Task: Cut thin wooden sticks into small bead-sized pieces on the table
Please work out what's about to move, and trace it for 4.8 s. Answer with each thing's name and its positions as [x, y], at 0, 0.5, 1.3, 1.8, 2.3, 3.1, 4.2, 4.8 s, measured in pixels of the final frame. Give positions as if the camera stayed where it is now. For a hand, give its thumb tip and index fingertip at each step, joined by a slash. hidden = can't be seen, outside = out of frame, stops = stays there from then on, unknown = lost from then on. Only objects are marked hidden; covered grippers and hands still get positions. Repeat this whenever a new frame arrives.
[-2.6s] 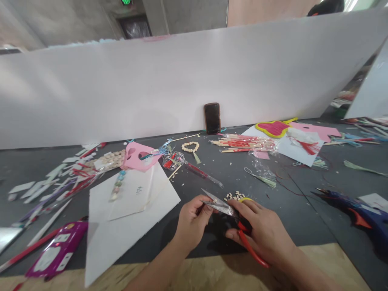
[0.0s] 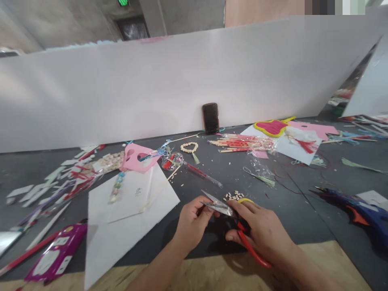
right hand: [227, 233]/[226, 202] [228, 227]/[227, 203] [229, 228]/[228, 204] [228, 227]/[227, 202] [229, 226]/[227, 203] [227, 229]/[227, 203] [227, 228]/[227, 202] [230, 225]/[228, 206]

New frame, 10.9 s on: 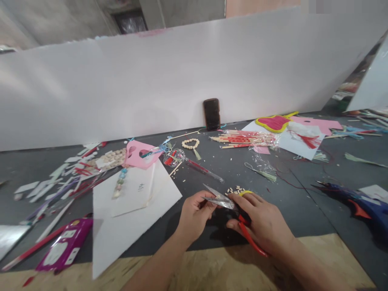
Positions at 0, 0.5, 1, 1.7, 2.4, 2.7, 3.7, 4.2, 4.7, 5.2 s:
scissors with red and yellow handles: [236, 209] [236, 209] [237, 216] [260, 245] [275, 245] [276, 248] [274, 233] [272, 235] [272, 230] [263, 227]
thin wooden stick: [215, 200] [217, 201] [216, 197] [234, 212] [252, 232] [255, 232] [249, 217] [247, 215] [246, 211] [241, 214]
left hand: [217, 199]/[218, 205] [219, 199]/[221, 206] [215, 198]/[216, 206] [233, 215]/[233, 223] [259, 232]/[258, 234] [261, 233]/[260, 238] [254, 218]/[257, 224] [252, 215]/[251, 224] [251, 214]/[249, 216] [247, 214]/[245, 217]
right hand: [229, 219]/[228, 197] [231, 219]/[229, 197] [231, 224]/[226, 209] [255, 257]/[244, 244] [268, 269]/[262, 223] [268, 261]/[262, 222] [269, 244]/[263, 215] [265, 239]/[269, 241] [266, 242]/[266, 223] [256, 233]/[260, 229]

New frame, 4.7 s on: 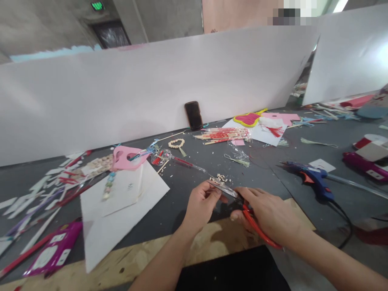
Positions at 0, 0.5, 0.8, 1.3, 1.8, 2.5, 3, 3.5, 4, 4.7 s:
scissors with red and yellow handles: [241, 200] [235, 200] [235, 200] [234, 200] [233, 198] [233, 195] [230, 198] [231, 197] [232, 196] [236, 199]
left hand: [222, 188]/[222, 191] [221, 189]/[220, 193] [219, 186]/[219, 194] [221, 192]/[222, 196] [218, 186]/[218, 196] [217, 186]/[217, 191] [216, 186]/[217, 192] [215, 184]/[216, 192] [217, 186]/[218, 192] [221, 186]/[221, 195]
right hand: [236, 208]/[237, 196] [230, 205]/[234, 202] [229, 204]/[233, 201] [228, 209]/[231, 199] [228, 200]/[234, 204] [226, 208]/[226, 187] [222, 202]/[226, 195] [225, 203]/[227, 194] [230, 204]/[231, 188] [234, 201]/[242, 201]

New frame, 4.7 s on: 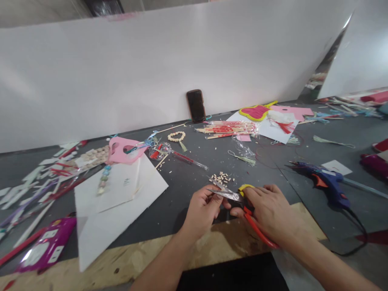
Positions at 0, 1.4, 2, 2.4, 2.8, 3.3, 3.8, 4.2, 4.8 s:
right hand: [239, 204]/[247, 204] [232, 200]/[244, 200] [233, 206]/[242, 196] [233, 200]/[244, 200] [233, 199]/[244, 200] [235, 203]/[244, 197] [233, 197]/[246, 199] [233, 201]/[245, 199] [237, 209]/[246, 200]

